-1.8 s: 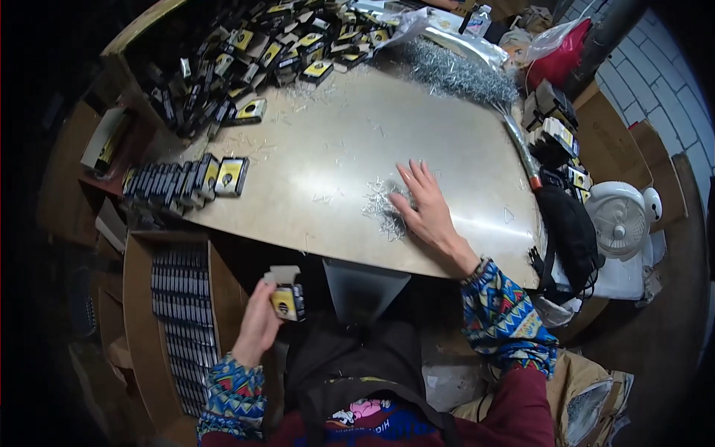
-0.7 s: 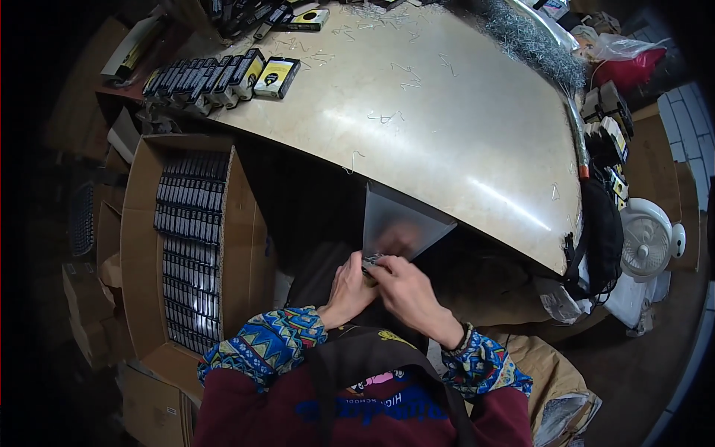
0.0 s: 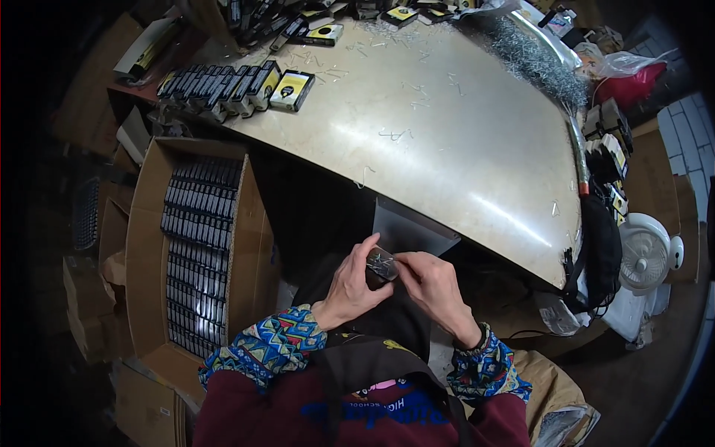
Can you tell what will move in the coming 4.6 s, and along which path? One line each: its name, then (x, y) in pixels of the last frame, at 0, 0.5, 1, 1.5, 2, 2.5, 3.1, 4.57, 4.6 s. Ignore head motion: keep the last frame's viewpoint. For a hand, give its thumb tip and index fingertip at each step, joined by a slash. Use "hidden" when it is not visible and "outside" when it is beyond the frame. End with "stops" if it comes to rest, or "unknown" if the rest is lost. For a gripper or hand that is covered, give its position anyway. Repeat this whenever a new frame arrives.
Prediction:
small black and yellow box: (379, 269) (382, 256) (394, 253) (410, 232) (406, 230) (399, 231) (400, 235) (281, 77) (276, 77)
small black and yellow box: (292, 91) (292, 91) (292, 91) (292, 91) (292, 91) (292, 91) (292, 91) (324, 92) (319, 91)
small bunch of paper clips: (381, 267) (381, 253) (395, 248) (418, 226) hidden hidden hidden hidden hidden
left hand: (386, 285)/(375, 237) (399, 264)/(380, 218) (407, 260)/(395, 213) (409, 253)/(396, 197) (409, 249)/(397, 199) (409, 252)/(391, 199) (409, 248)/(393, 209) (287, 79)/(278, 64) (286, 76)/(276, 61)
right hand: (394, 270)/(394, 262) (415, 252)/(414, 239) (408, 247)/(409, 235) (440, 226)/(439, 217) (422, 237)/(423, 215) (415, 242)/(415, 221) (408, 246)/(407, 230) (319, 107)/(323, 62) (314, 109)/(321, 61)

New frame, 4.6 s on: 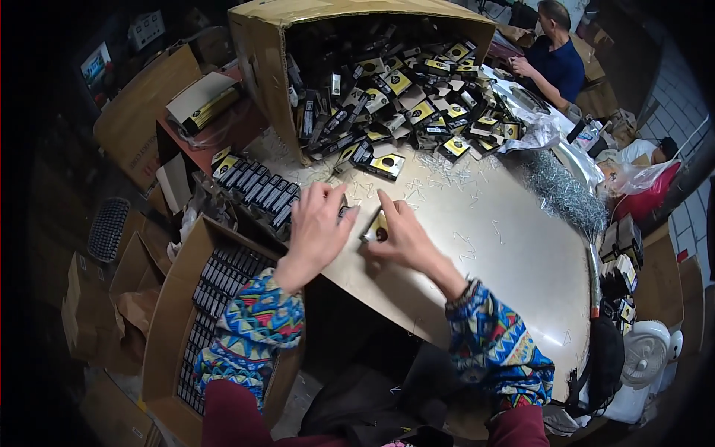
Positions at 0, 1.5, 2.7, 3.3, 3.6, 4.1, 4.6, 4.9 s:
small black and yellow box: (342, 212) (346, 233) stops
small black and yellow box: (377, 228) (356, 236) stops
small black and yellow box: (385, 165) (419, 302) (396, 407) (393, 400) (390, 398) (411, 393) (429, 379) (442, 369)
small bunch of paper clips: (445, 173) (501, 258) (437, 396) (404, 399) (392, 399) (411, 394) (437, 377) (458, 367)
left hand: (349, 211)/(341, 191) (402, 321)/(412, 274) (408, 404)/(403, 390) (396, 405)/(391, 379) (394, 407)/(391, 371) (421, 391)/(415, 363) (422, 393)/(425, 351) (432, 389)/(428, 347)
right hand: (369, 243)/(380, 192) (462, 285)/(459, 260) (457, 379)/(453, 358) (404, 416)/(398, 400) (431, 401)/(429, 389) (424, 395)/(426, 385) (450, 375)/(450, 365) (472, 362)/(471, 356)

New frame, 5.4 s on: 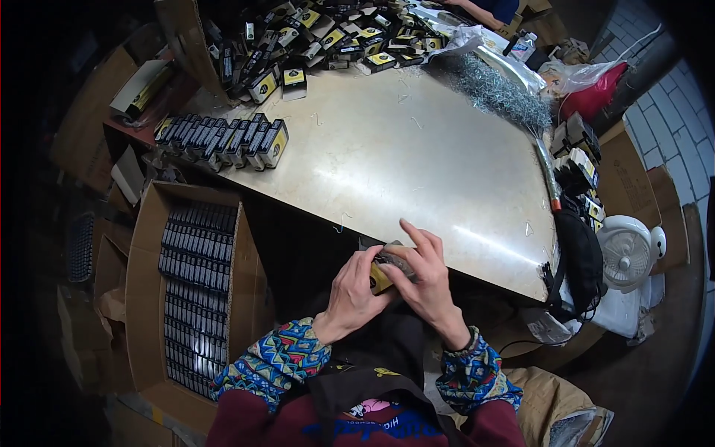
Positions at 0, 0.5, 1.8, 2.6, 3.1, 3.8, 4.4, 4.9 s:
small black and yellow box: (385, 273) (381, 271) (375, 269) (406, 260) (323, 149) hidden hidden hidden
crumpled white sheet: (460, 41) (460, 41) (460, 41) (460, 41) (460, 41) (466, 39) (444, 56) (427, 66)
hand rake with red-tipped handle: (547, 169) (547, 169) (547, 169) (547, 169) (547, 169) (545, 174) (542, 176) (572, 167)
large tangled clump of paper clips: (499, 88) (499, 88) (499, 88) (499, 88) (499, 88) (499, 88) (497, 103) (495, 125)
left hand: (392, 286)/(380, 247) (387, 285)/(378, 245) (385, 280)/(367, 245) (400, 274)/(381, 232) (316, 170)/(312, 151) (437, 44)/(426, 47) (448, 68)/(444, 63) (416, 87)/(416, 65)
right hand: (390, 264)/(392, 249) (390, 267)/(393, 251) (384, 273)/(385, 259) (436, 255)/(437, 237) (426, 217)/(430, 194) (544, 209)/(552, 201) (543, 214)/(551, 200) (581, 161)/(580, 166)

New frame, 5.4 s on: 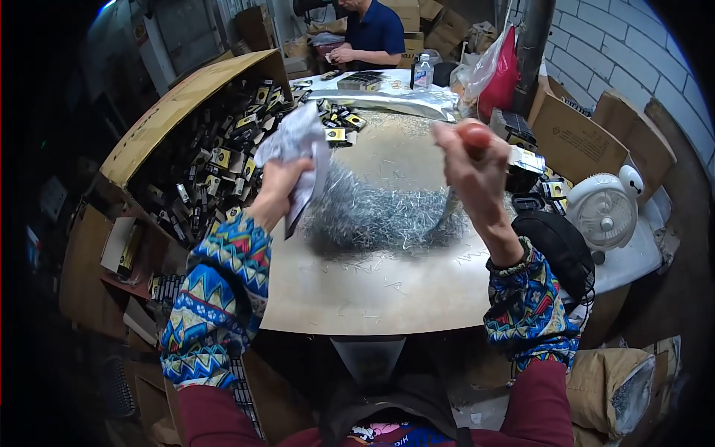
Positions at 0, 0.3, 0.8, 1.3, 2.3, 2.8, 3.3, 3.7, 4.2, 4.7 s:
crumpled white sheet: (296, 154) (284, 33) (270, 76) (248, 89) (306, 91) (284, 105) (328, 101) (359, 104) (356, 124) (356, 124)
hand rake with red-tipped handle: (460, 179) (482, 174) (496, 132) (438, 97) (422, 77) (421, 83) (420, 89) (436, 92) (478, 177) (478, 177)
large tangled clump of paper clips: (380, 212) (384, 100) (383, 98) (352, 121) (379, 104) (364, 100) (396, 111) (408, 129) (412, 145) (412, 145)
large yellow-taped carton of small boxes: (195, 140) (195, 140) (195, 140) (195, 140) (195, 140) (195, 140) (195, 140) (195, 140) (195, 140) (195, 157)
left hand: (302, 162)/(296, 153) (308, 36)/(320, 35) (286, 80)/(281, 78) (266, 94)/(248, 83) (296, 70)/(283, 58) (315, 47)/(321, 45) (328, 68)/(321, 53) (357, 102)/(351, 104) (277, 154)/(248, 127) (154, 217)/(150, 225)
right hand: (433, 126)/(438, 144) (496, 111)/(494, 128) (543, 89)/(531, 107) (479, 21)/(476, 43) outside unknown

